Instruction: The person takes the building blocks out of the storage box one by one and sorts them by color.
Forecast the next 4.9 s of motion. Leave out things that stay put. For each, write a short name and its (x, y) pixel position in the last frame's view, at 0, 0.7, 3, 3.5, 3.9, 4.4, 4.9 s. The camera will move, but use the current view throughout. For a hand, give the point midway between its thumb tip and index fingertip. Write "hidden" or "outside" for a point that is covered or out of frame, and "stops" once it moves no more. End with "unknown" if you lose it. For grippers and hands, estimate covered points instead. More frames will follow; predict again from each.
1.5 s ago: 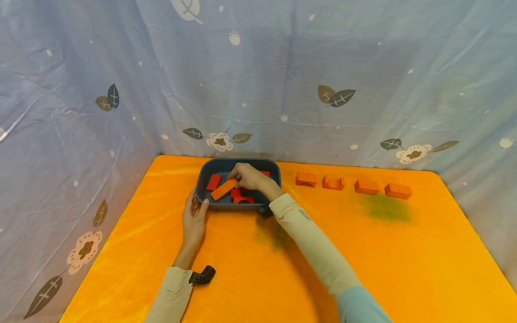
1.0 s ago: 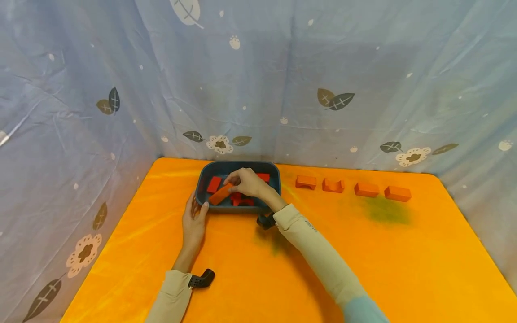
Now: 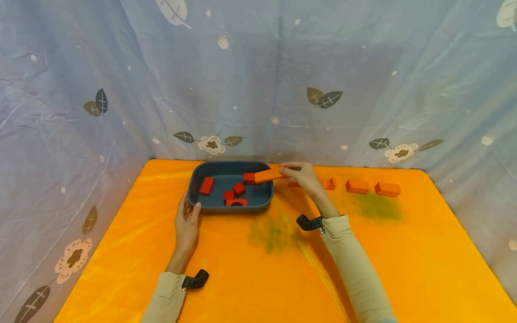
long flat orange block: (270, 175) (317, 174) (421, 193) stops
right hand: (281, 168) (333, 168) (443, 191) (439, 194) unknown

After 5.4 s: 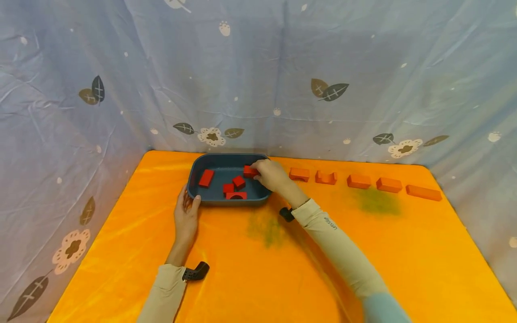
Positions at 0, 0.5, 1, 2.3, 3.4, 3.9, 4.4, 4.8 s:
thick red rectangular block: (252, 171) (250, 173) (261, 170) (300, 190) stops
red arch block: (236, 195) (236, 195) (236, 195) (236, 195) (236, 195) (235, 193) (245, 185) (274, 178)
right hand: (254, 174) (253, 172) (268, 163) (308, 188) (246, 193) (239, 193) (248, 179) (281, 171)

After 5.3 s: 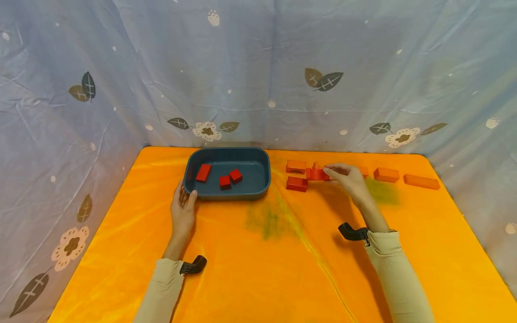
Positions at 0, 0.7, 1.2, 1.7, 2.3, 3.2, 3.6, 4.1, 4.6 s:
red arch block: (317, 175) (324, 185) stops
red cube: (236, 176) (236, 176) (236, 176) (236, 176) (235, 176) (246, 168) (297, 168) (347, 184) (348, 188)
right hand: (327, 169) (334, 180) (335, 181) (299, 169) (237, 175) (248, 165) (300, 165) (352, 181) (354, 184)

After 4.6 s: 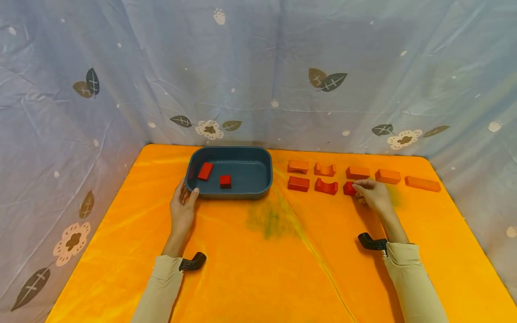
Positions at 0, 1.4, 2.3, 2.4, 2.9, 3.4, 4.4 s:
red cube: (225, 181) (225, 181) (225, 181) (225, 179) (249, 170) (300, 169) (372, 191)
right hand: (356, 185) (282, 171) (223, 179) (224, 178) (250, 165) (303, 165) (378, 186)

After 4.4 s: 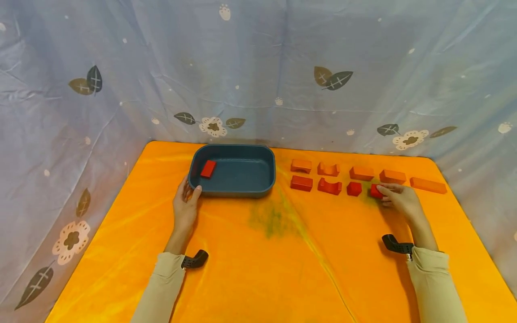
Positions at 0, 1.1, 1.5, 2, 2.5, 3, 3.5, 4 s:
flat red block: (208, 169) (208, 169) (208, 169) (208, 169) (208, 169) (215, 174) (228, 173) (256, 170)
right hand: (383, 186) (370, 171) (309, 161) (247, 172) (210, 179) (215, 174) (229, 172) (258, 170)

